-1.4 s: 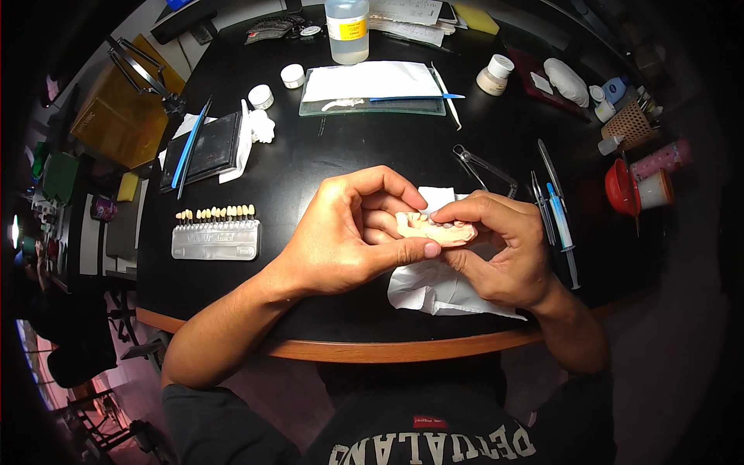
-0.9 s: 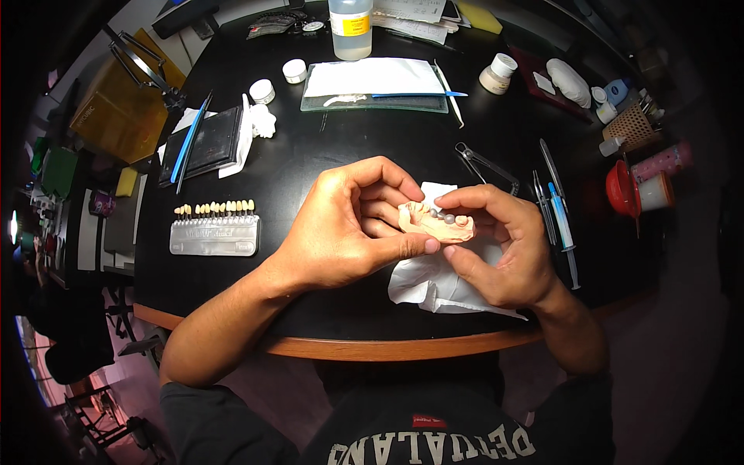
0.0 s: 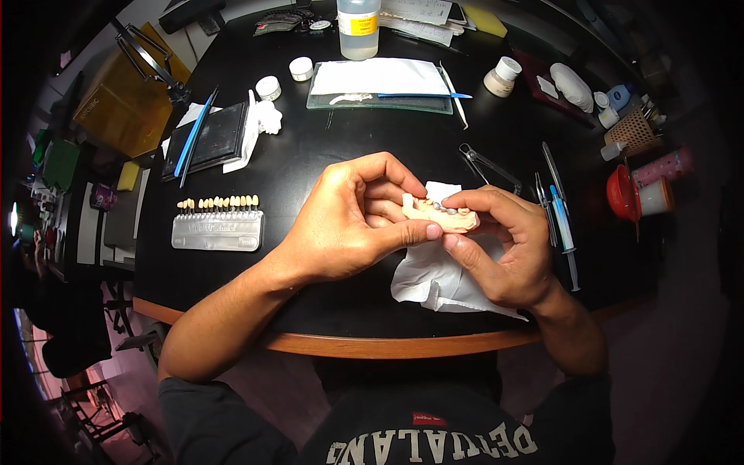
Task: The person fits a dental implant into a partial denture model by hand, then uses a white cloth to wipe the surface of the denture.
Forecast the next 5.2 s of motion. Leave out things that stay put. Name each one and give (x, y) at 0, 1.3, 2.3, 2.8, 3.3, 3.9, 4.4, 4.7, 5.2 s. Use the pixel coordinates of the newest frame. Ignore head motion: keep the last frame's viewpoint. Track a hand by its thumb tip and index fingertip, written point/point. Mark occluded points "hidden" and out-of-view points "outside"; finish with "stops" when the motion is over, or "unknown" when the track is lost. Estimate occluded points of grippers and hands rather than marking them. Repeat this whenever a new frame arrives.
left hand: (432, 234)/(421, 198) (436, 237)/(423, 200) (435, 233)/(420, 198) (433, 228)/(422, 199) (436, 240)/(435, 179) (434, 247)/(437, 234) (432, 250)/(434, 234) (432, 246)/(433, 233) (432, 242)/(432, 236)
right hand: (450, 238)/(448, 204) (451, 240)/(450, 205) (456, 231)/(453, 195) (457, 235)/(453, 206) (454, 259)/(449, 190) (444, 261)/(448, 179) stops

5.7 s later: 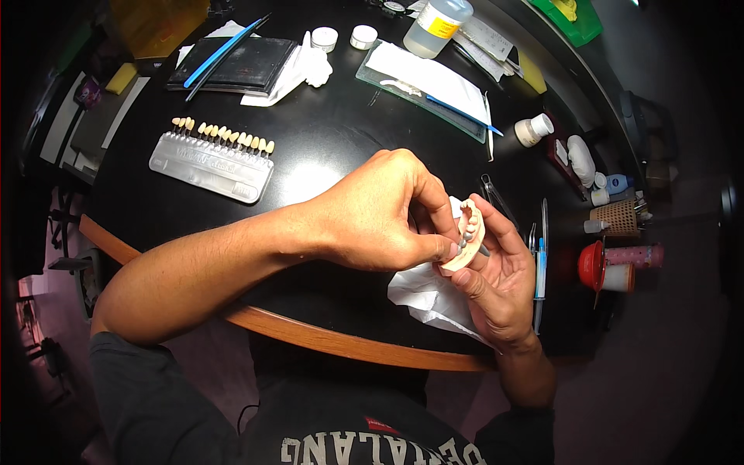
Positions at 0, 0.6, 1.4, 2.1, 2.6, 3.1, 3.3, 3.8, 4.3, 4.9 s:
right hand: (454, 272)/(473, 197) (450, 272)/(467, 200) (447, 271)/(475, 197) (444, 272)/(473, 200) (449, 272)/(476, 196) (449, 275)/(475, 197) (454, 273)/(475, 197) (511, 243)/(455, 218) (515, 236)/(480, 218) (474, 261)/(478, 229)

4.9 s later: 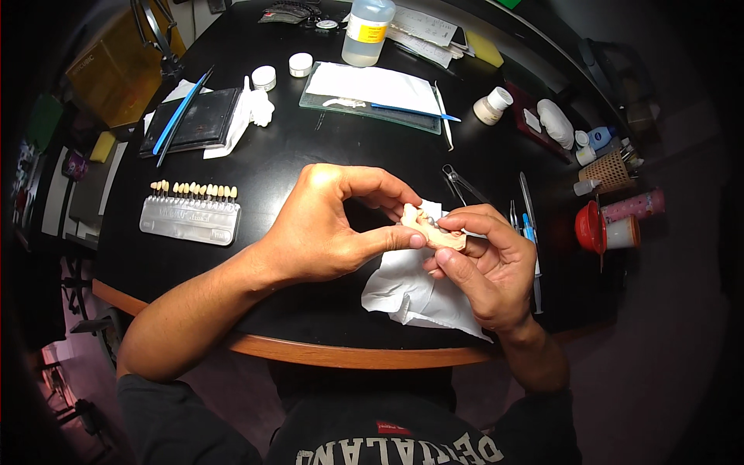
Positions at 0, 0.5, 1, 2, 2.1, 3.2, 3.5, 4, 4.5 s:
left hand: (416, 245)/(413, 205) (411, 271)/(421, 225) (411, 271)/(424, 227) (416, 269)/(423, 222) (418, 273)/(430, 226) (418, 271)/(421, 224) stops
right hand: (443, 256)/(440, 223) (452, 257)/(452, 202) (451, 258)/(447, 207) stops

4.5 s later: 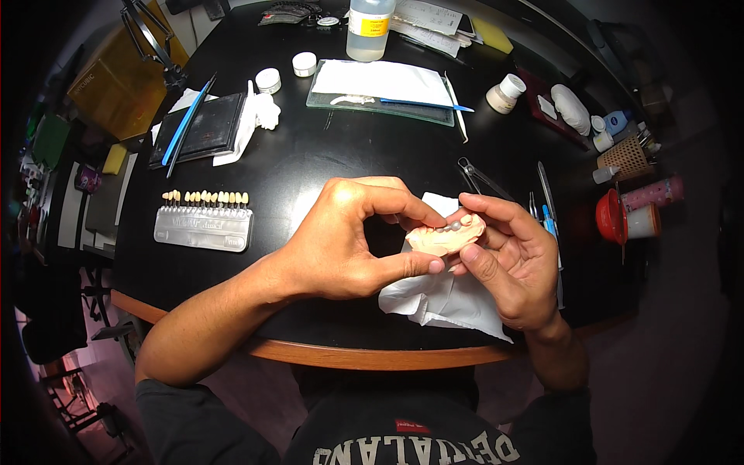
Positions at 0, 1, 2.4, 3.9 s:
peach dental model with gray metal bridge: (445, 236) (439, 220) (439, 237) (471, 217)
left hand: (433, 272)/(438, 227) (430, 251)/(434, 199) (435, 247)/(440, 186) (418, 210)/(421, 190)
right hand: (469, 250)/(464, 195) (468, 232)/(464, 204) (453, 263)/(454, 221) (465, 243)/(484, 184)

